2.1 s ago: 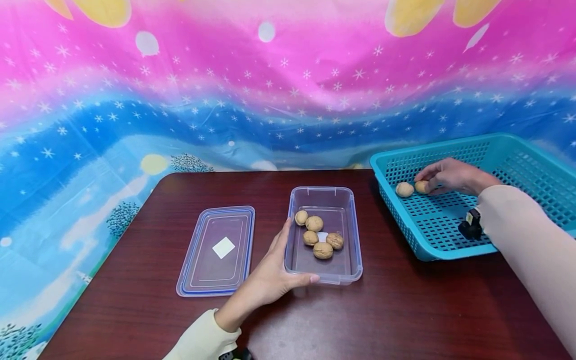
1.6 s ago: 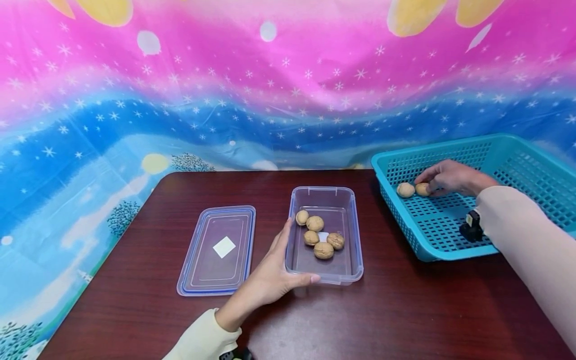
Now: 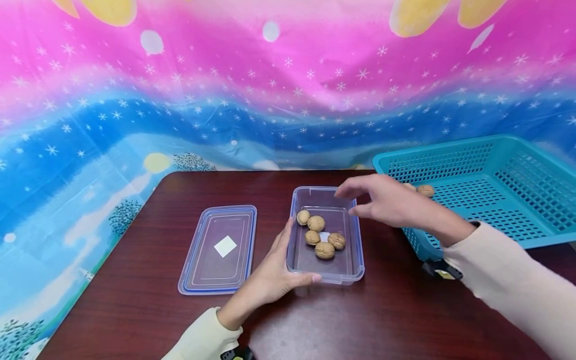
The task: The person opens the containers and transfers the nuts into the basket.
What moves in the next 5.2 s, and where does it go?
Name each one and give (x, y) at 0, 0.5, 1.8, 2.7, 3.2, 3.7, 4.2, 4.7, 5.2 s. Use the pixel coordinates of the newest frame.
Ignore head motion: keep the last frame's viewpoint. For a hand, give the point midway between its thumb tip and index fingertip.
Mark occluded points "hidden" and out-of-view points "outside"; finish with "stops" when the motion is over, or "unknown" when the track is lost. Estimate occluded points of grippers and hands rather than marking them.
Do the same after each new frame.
walnut: (325, 250) (325, 250) (319, 257) (318, 261) (317, 266) (315, 267) (314, 266) (314, 262) (328, 237)
right hand: (344, 205) (325, 237) (322, 255) (316, 262) (313, 263) (312, 262) (313, 269) (315, 266) (328, 240)

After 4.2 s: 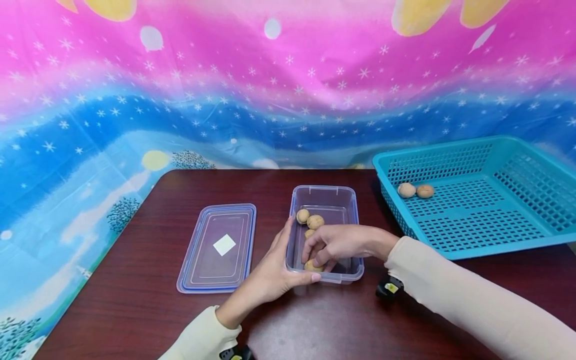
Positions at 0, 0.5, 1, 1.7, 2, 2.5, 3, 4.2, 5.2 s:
walnut: (314, 265) (314, 262) (328, 237) (387, 189) (407, 174) (427, 167) (438, 175) (445, 188) (445, 187)
right hand: (313, 268) (315, 265) (328, 239) (389, 189) (411, 172) (432, 165) (439, 174) (446, 185) (433, 163)

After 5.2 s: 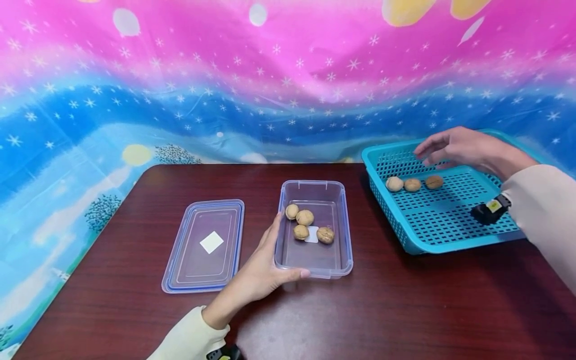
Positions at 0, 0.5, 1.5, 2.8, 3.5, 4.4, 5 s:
walnut: (301, 232) (301, 232) (301, 232) (295, 238) (293, 238) (296, 224) (326, 203)
right hand: (421, 157) (384, 172) (318, 223) (297, 237) (294, 243) (295, 229) (324, 206)

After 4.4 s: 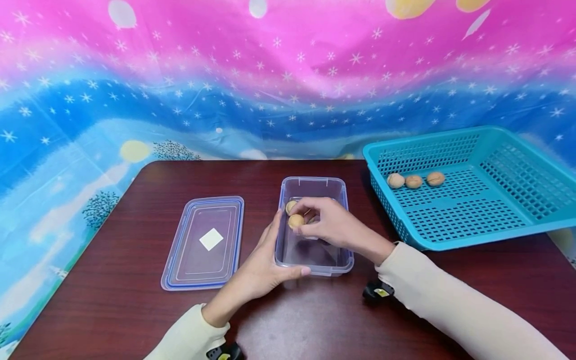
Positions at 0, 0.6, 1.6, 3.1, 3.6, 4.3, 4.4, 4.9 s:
walnut: (296, 222) (327, 201) (407, 158) (401, 196) stops
right hand: (295, 226) (325, 203) (408, 157) (400, 195) (400, 193) (408, 172) (408, 166) (379, 163)

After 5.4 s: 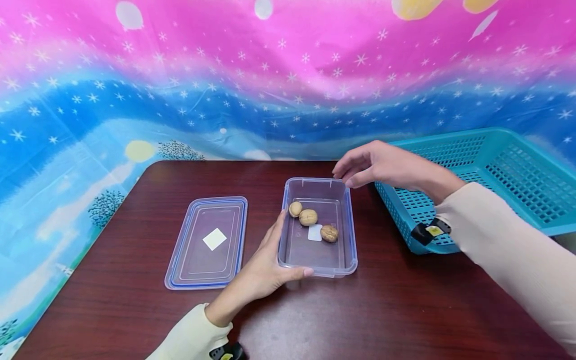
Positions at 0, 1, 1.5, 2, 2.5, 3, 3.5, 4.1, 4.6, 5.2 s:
walnut: (308, 217) (308, 217) (308, 217) (308, 217) (307, 217) (307, 212) (310, 207) (314, 198) (329, 186) (377, 169)
right hand: (343, 179) (310, 199) (309, 212) (306, 220) (307, 220) (309, 216) (311, 210) (312, 201) (326, 186) (375, 166)

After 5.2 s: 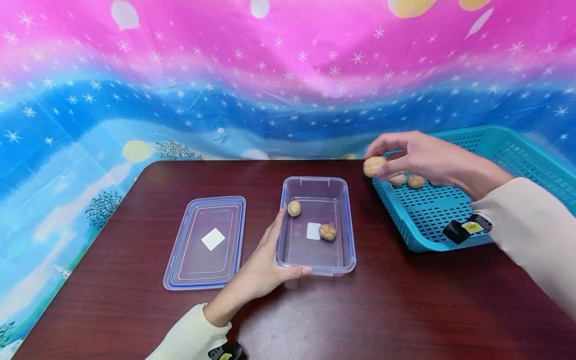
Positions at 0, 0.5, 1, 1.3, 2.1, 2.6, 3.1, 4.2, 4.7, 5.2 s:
walnut: (375, 167) (414, 154) (425, 159) (426, 164) (429, 185) (428, 192) stops
right hand: (372, 165) (415, 153) (429, 157) (428, 162) (433, 182) (429, 189) (429, 191) (435, 179) (424, 167) (397, 165)

